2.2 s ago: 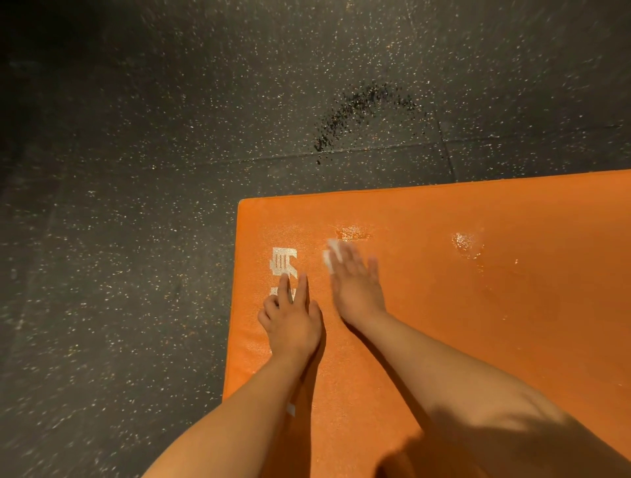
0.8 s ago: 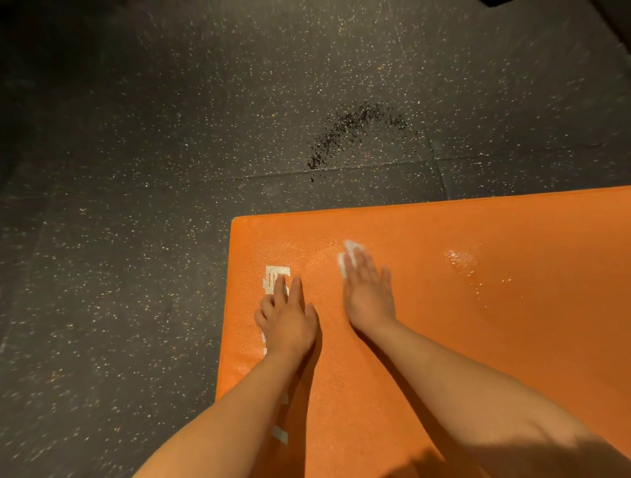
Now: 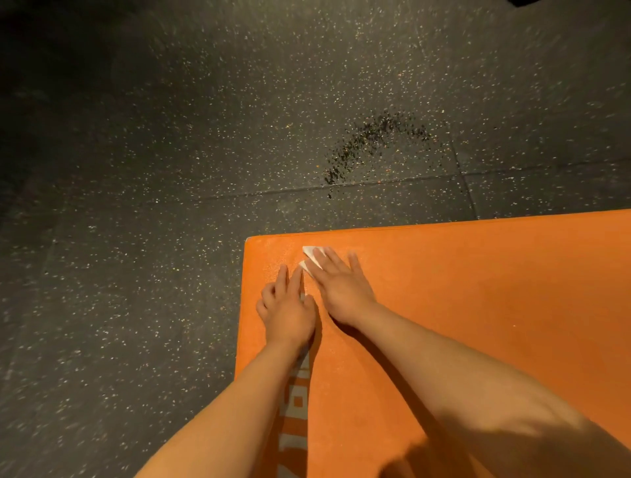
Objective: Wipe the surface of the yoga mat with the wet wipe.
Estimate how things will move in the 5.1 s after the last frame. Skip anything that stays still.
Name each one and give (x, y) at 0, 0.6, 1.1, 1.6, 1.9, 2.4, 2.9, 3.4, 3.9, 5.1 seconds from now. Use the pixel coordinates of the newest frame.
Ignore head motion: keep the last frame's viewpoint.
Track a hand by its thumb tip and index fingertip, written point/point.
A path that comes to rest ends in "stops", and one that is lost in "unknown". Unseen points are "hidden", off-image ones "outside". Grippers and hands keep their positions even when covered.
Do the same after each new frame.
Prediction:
white wet wipe: (311, 258) (335, 238) (375, 244) (391, 345) (411, 444) outside outside outside outside outside
orange yoga mat: (488, 379) (488, 379) (488, 379) (488, 379) (488, 379) (488, 379) (488, 379) (552, 374) (520, 360) (486, 367)
left hand: (305, 294)/(297, 265) (329, 285)/(317, 261) (346, 296)/(330, 271) (377, 384)/(355, 347) (395, 470)/(375, 423) outside outside outside outside outside
right hand: (326, 281)/(310, 251) (342, 267)/(333, 232) (384, 280)/(374, 238) (396, 372)/(387, 336) (417, 475)/(405, 429) outside outside outside outside outside

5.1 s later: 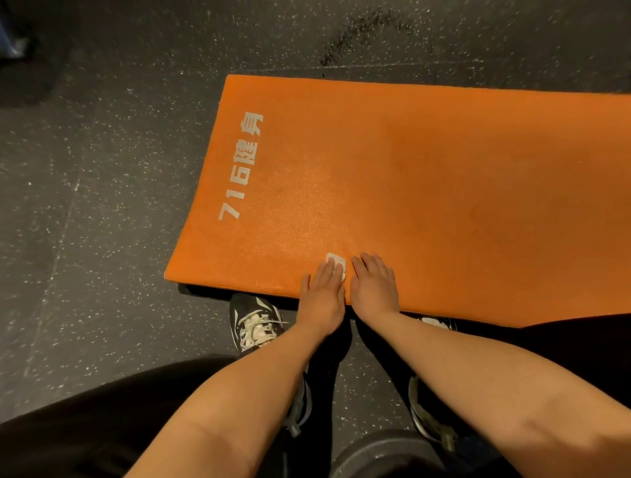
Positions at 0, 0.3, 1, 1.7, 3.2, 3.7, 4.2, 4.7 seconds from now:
white wet wipe: (336, 264) (312, 259) (352, 268) (369, 271) (378, 279) (378, 281) (382, 293) (399, 289)
orange yoga mat: (414, 192) (414, 192) (414, 192) (414, 192) (414, 192) (433, 197) stops
left hand: (339, 284)/(337, 261) (315, 277)/(310, 255) (350, 290)/(352, 267) (360, 295)/(368, 269) (348, 300)/(347, 293) (346, 293)/(345, 295) (354, 304)/(354, 294) (358, 301)/(354, 279)
right hand: (357, 275)/(357, 253) (357, 276)/(358, 255) (376, 285)/(374, 265) (391, 285)/(393, 264) (375, 300)/(368, 269) (375, 295)/(368, 271) (380, 311)/(373, 282) (393, 306)/(393, 277)

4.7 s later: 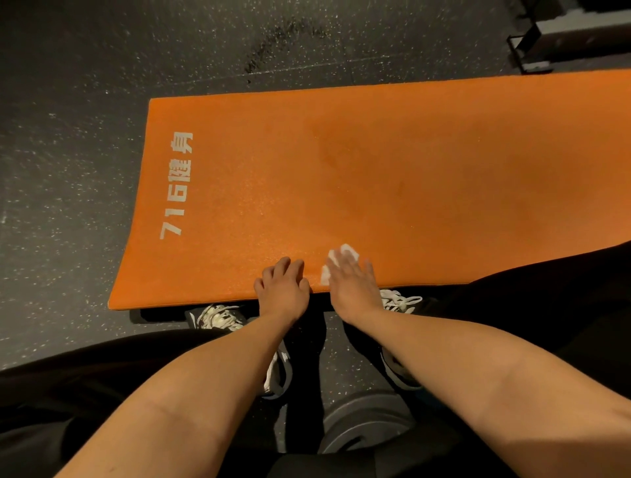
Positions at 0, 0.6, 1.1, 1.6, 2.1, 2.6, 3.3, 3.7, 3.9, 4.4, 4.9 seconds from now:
white wet wipe: (339, 261) (339, 230) (321, 219) (315, 221) (335, 226) (326, 226) (340, 200) (313, 203) (323, 203) (303, 207) (295, 201)
left hand: (303, 278)/(299, 260) (293, 258)/(289, 243) (279, 253)/(276, 236) (285, 252)/(277, 236) (300, 253)/(291, 238) (304, 248)/(295, 234) (299, 229)/(291, 215) (295, 228)/(290, 214) (294, 230)/(289, 215) (291, 231)/(286, 213) (286, 221)/(275, 205)
right hand: (336, 276)/(333, 251) (336, 245)/(336, 221) (322, 232)/(323, 210) (314, 237)/(311, 214) (331, 242)/(331, 217) (322, 239)/(321, 220) (337, 218)/(338, 195) (316, 218)/(312, 199) (319, 221)/(321, 198) (302, 225)/(297, 199) (295, 217)/(292, 192)

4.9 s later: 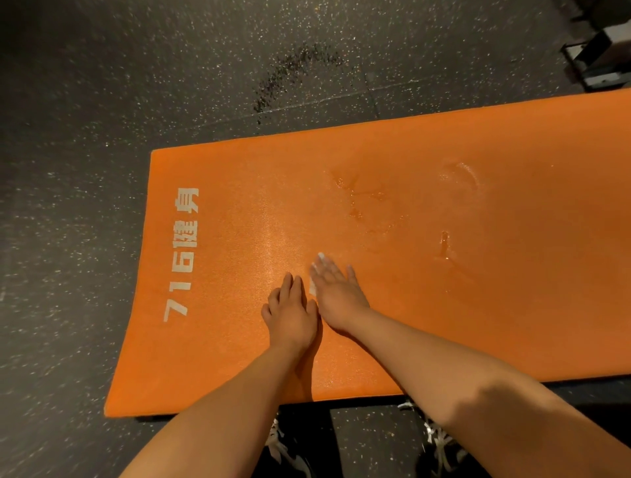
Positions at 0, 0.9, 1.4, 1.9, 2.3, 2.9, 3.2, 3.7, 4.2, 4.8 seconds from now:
white wet wipe: (317, 270) (325, 271) (324, 268) (313, 257) (316, 255) (350, 224) (300, 231) (303, 231) (304, 217) (335, 206)
left hand: (309, 298)/(295, 275) (319, 296)/(313, 274) (319, 295)/(311, 271) (308, 279)/(299, 255) (308, 279)/(299, 257) (296, 265)/(287, 242) (295, 266)/(291, 241) (297, 267)/(290, 242) (293, 244)/(286, 224) (296, 240)/(287, 221)
right hand: (319, 291)/(313, 259) (330, 292)/(321, 260) (333, 285)/(321, 255) (321, 275)/(311, 247) (326, 272)/(313, 246) (349, 249)/(347, 217) (303, 256)/(294, 227) (308, 255)/(298, 228) (302, 234)/(300, 210) (331, 222)/(334, 198)

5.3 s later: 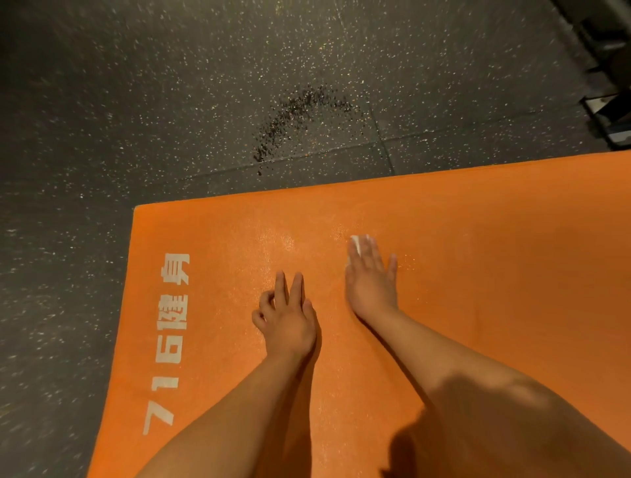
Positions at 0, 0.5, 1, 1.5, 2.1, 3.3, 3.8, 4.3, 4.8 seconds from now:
white wet wipe: (357, 246) (356, 246) (330, 231) (335, 218) (282, 220) (279, 247) (307, 334) (312, 351) (296, 280)
left hand: (305, 299)/(296, 274) (303, 300)/(296, 274) (281, 285)/(274, 261) (281, 270)/(274, 245) (280, 250)/(273, 229) (278, 282)/(263, 257) (311, 363)/(297, 331) (306, 381)/(295, 344) (268, 329)/(253, 300)
right hand: (352, 265)/(354, 238) (350, 264)/(353, 237) (328, 249)/(331, 222) (328, 237)/(332, 209) (286, 239)/(277, 212) (290, 269)/(275, 241) (316, 355)/(304, 323) (325, 371)/(307, 341) (309, 304)/(288, 270)

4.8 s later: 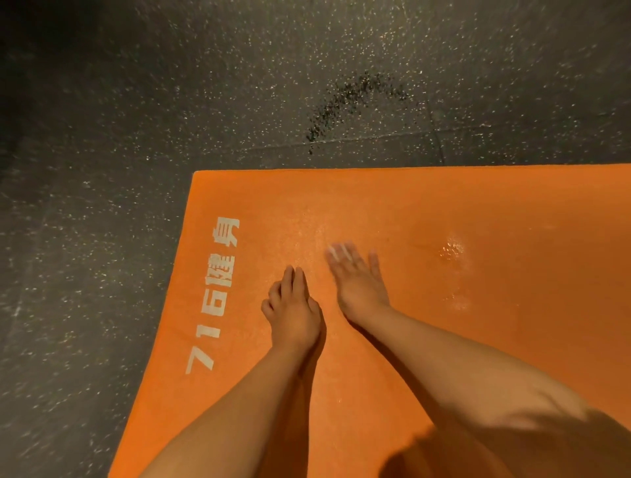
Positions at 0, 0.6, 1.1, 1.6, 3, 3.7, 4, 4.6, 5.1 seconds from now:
white wet wipe: (338, 254) (313, 209) (295, 282) (326, 386) (401, 423) (418, 434) (409, 443) (351, 412) (343, 427)
orange yoga mat: (437, 310) (437, 310) (437, 310) (437, 310) (437, 310) (437, 310) (437, 310) (441, 292) (432, 308)
left hand: (307, 296)/(296, 268) (302, 277)/(291, 250) (297, 329)/(286, 298) (321, 419)/(305, 378) (393, 463)/(377, 431) outside/(390, 473) outside (327, 434)/(327, 446) (320, 449)/(317, 425)
right hand: (347, 279)/(331, 244) (318, 225)/(305, 201) (314, 303)/(288, 279) (334, 414)/(308, 385) (438, 430)/(419, 408) (443, 461)/(424, 427) (430, 470)/(412, 434) (370, 426)/(354, 406) (366, 450)/(346, 422)

